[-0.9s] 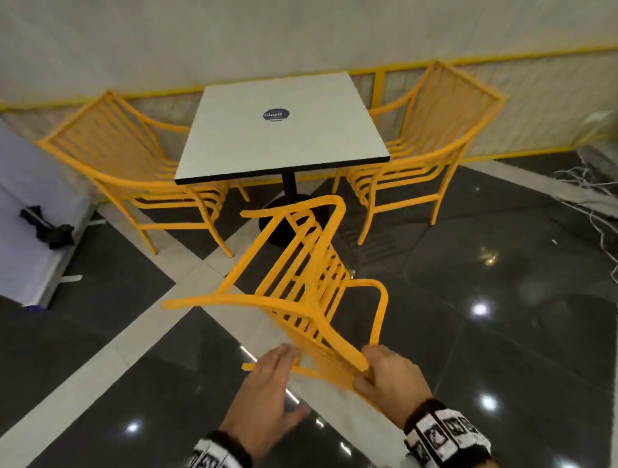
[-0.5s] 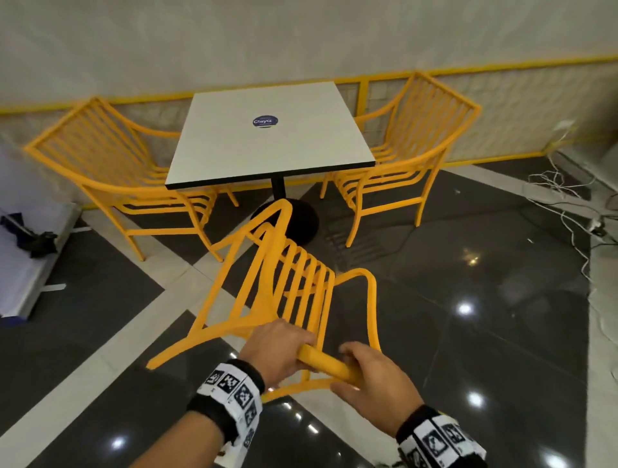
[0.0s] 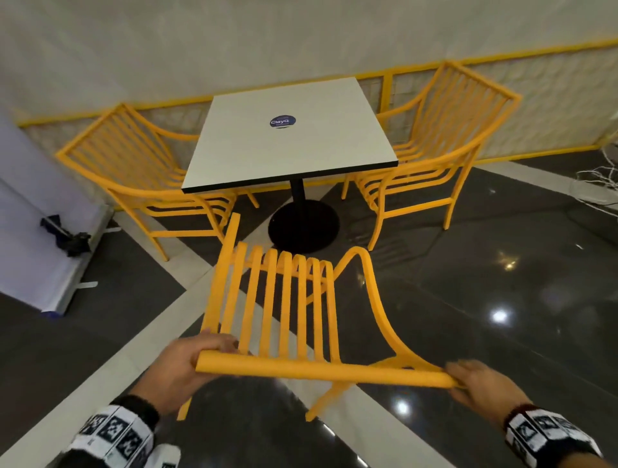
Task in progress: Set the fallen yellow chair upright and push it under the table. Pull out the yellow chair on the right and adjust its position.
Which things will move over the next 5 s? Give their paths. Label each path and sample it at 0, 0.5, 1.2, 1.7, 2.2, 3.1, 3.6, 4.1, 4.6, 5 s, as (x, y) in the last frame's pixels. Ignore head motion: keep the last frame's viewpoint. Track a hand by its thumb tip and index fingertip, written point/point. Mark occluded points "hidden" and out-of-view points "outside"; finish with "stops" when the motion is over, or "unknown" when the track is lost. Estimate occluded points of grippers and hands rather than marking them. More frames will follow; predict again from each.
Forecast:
yellow slatted armchair: (295, 318) (277, 329) (270, 334) hidden hidden hidden hidden hidden (301, 249) (301, 249)
left hand: (238, 377)/(236, 365) (187, 400)/(185, 385) (193, 405)/(193, 377) unknown
right hand: (457, 414)/(452, 383) (425, 396)/(419, 374) (413, 413)/(405, 388) unknown

